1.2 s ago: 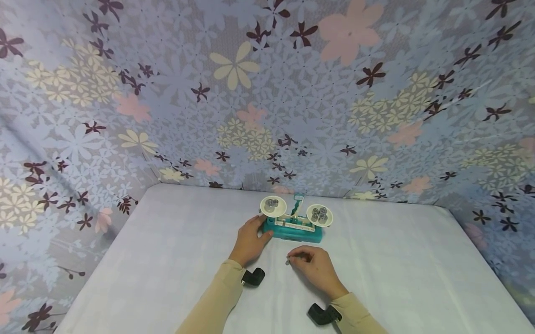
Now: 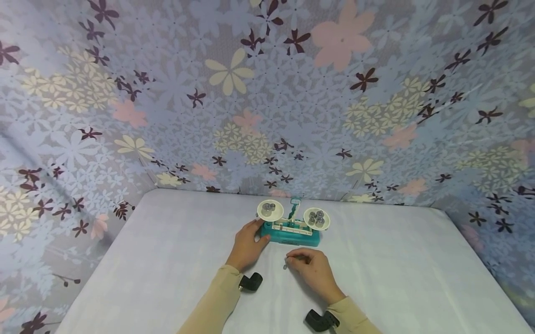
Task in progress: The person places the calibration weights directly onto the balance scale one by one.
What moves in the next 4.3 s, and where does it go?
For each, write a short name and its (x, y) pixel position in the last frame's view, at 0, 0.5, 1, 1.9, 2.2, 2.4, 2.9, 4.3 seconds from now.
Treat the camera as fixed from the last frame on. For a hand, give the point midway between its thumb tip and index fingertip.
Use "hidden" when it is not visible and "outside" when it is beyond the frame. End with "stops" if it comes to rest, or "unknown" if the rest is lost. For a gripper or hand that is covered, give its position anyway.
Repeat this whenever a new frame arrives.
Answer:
small metal calibration weight: (286, 259) (287, 255) (285, 250) (280, 235) (278, 230) (277, 227) (276, 220) (274, 212)
right hand: (294, 256) (295, 252) (291, 246) (288, 232) (286, 228) (285, 225) (283, 218) (282, 208)

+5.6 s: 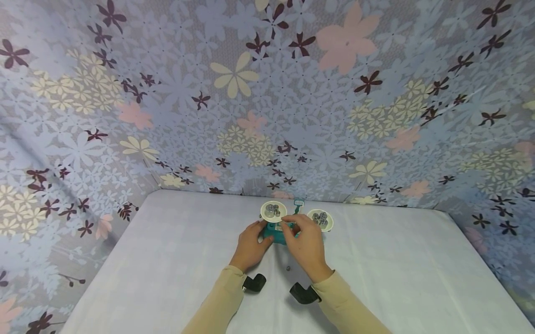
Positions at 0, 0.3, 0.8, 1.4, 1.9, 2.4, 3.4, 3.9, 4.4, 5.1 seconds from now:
right hand: (289, 220) (291, 230) (294, 244) (294, 255) (294, 259) (294, 262) (294, 265) (294, 264) (294, 263) (292, 258)

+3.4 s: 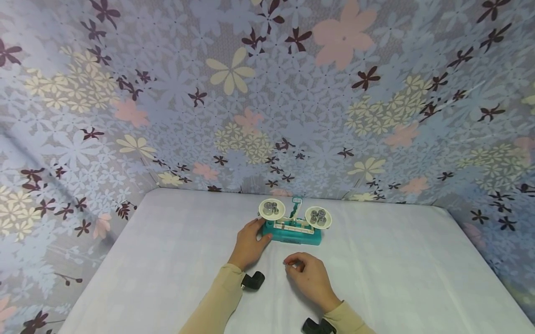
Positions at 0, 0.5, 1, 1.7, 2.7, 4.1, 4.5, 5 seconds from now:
small metal calibration weight: (285, 264) (285, 265) (285, 263) (284, 258) (278, 247) (275, 226) (274, 222) (273, 217)
right hand: (293, 263) (293, 262) (293, 261) (291, 256) (285, 244) (283, 224) (282, 220) (281, 216)

